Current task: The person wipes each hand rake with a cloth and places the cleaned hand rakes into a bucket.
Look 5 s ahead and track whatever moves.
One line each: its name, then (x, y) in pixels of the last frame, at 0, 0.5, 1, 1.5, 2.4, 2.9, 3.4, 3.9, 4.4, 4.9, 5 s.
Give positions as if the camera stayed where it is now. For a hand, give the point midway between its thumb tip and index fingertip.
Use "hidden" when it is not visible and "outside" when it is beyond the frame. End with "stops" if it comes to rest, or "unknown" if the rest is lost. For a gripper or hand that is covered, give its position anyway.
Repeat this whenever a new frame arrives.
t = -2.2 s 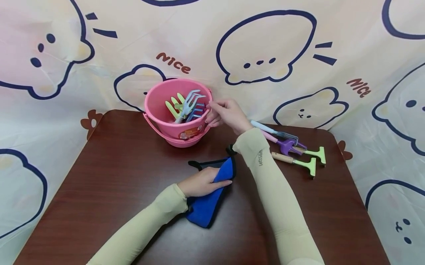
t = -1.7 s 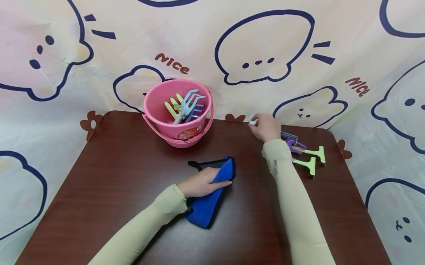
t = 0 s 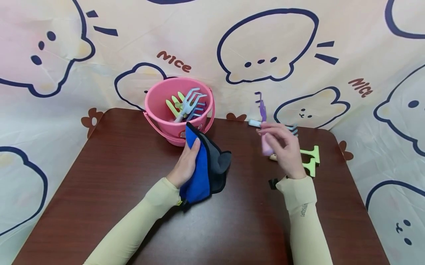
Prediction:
purple hand rake with pink handle: (264, 118) (259, 122) (239, 134) (219, 142) (222, 146) (224, 148) (226, 155) (220, 146) (220, 144) (227, 137) (228, 137)
blue and gray cloth: (203, 165) (204, 166) (205, 162) (207, 175) (204, 170) (202, 167) (199, 167) (209, 176) (207, 173) (206, 166) (206, 169)
left hand: (191, 134) (195, 133) (196, 138) (210, 148) (199, 141) (193, 137) (179, 129) (210, 146) (205, 141) (198, 138) (199, 143)
right hand: (259, 132) (262, 135) (238, 146) (217, 157) (220, 158) (222, 159) (227, 162) (218, 159) (217, 158) (224, 152) (224, 152)

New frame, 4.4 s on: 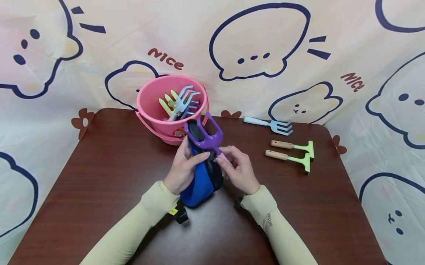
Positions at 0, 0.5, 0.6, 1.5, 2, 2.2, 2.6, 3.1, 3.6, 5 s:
purple hand rake with pink handle: (212, 142) (220, 136) (220, 135) (209, 145) (209, 145) (209, 144) (212, 143) (211, 141) (215, 140) (208, 149)
blue and gray cloth: (202, 172) (201, 165) (200, 168) (201, 175) (201, 175) (201, 174) (196, 164) (201, 156) (202, 157) (198, 168)
left hand: (199, 140) (192, 136) (193, 142) (192, 144) (187, 141) (185, 138) (171, 129) (196, 137) (180, 127) (183, 140)
right hand: (212, 156) (219, 150) (218, 150) (208, 159) (209, 158) (209, 157) (212, 156) (209, 157) (213, 154) (208, 161)

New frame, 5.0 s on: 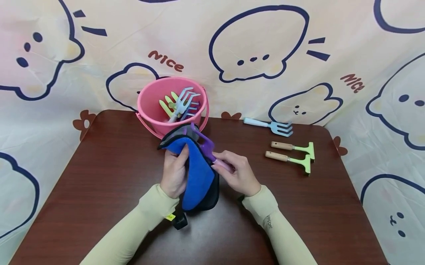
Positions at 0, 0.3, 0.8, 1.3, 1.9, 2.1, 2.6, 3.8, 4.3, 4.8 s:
purple hand rake with pink handle: (208, 150) (209, 150) (215, 156) (218, 153) (230, 164) (231, 165) (234, 167) (224, 152) (229, 132) (216, 147)
blue and gray cloth: (197, 169) (196, 169) (196, 170) (189, 162) (198, 167) (197, 170) (197, 169) (190, 152) (194, 149) (201, 161)
left hand: (183, 141) (179, 138) (181, 140) (164, 131) (208, 156) (213, 166) (207, 162) (182, 135) (176, 124) (207, 149)
right hand: (208, 162) (211, 161) (219, 164) (226, 162) (223, 165) (224, 169) (224, 168) (229, 158) (230, 146) (210, 162)

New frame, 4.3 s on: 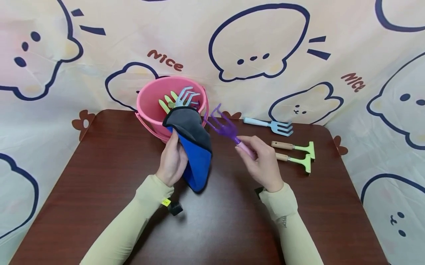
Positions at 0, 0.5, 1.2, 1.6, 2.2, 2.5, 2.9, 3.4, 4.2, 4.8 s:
purple hand rake with pink handle: (229, 132) (215, 147) (230, 153) (237, 146) (264, 133) (261, 134) (247, 105) (191, 93) (181, 105) (181, 105)
blue and gray cloth: (194, 149) (201, 161) (208, 169) (211, 173) (212, 179) (211, 181) (212, 182) (209, 180) (191, 172) (190, 172)
left hand: (176, 124) (207, 149) (221, 160) (228, 168) (222, 171) (218, 184) (218, 181) (214, 181) (185, 176) (185, 172)
right hand: (230, 146) (210, 163) (232, 150) (244, 141) (271, 131) (271, 129) (256, 105) (198, 95) (197, 103) (273, 146)

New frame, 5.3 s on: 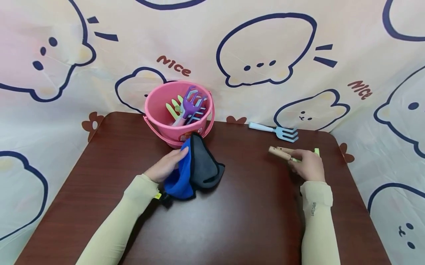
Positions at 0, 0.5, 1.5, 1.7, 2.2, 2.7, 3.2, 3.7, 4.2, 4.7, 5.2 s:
green hand rake with wooden handle: (294, 159) (287, 136) (242, 148) (243, 149) (244, 157) (246, 162) (244, 166) (230, 168) (233, 165) (234, 167) (239, 167)
blue and gray cloth: (193, 168) (197, 172) (206, 182) (206, 182) (206, 183) (206, 183) (207, 184) (205, 181) (208, 173) (217, 170) (218, 173)
right hand: (285, 157) (277, 138) (225, 160) (233, 155) (252, 142) (253, 151) (244, 157) (230, 162) (226, 164) (223, 171) (225, 167)

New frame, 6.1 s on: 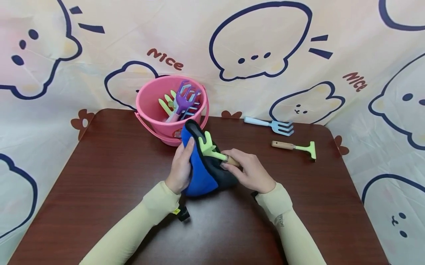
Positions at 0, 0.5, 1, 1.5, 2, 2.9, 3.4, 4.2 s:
green hand rake with wooden handle: (216, 155) (219, 164) (218, 169) (219, 168) (222, 177) (220, 172) (218, 168) (242, 138)
blue and gray cloth: (203, 165) (203, 179) (201, 176) (197, 173) (201, 186) (195, 186) (200, 186) (208, 186)
left hand: (193, 138) (204, 159) (197, 155) (183, 133) (210, 176) (180, 142) unknown
right hand: (217, 162) (219, 170) (219, 174) (223, 173) (225, 180) (223, 176) (224, 177) (238, 152)

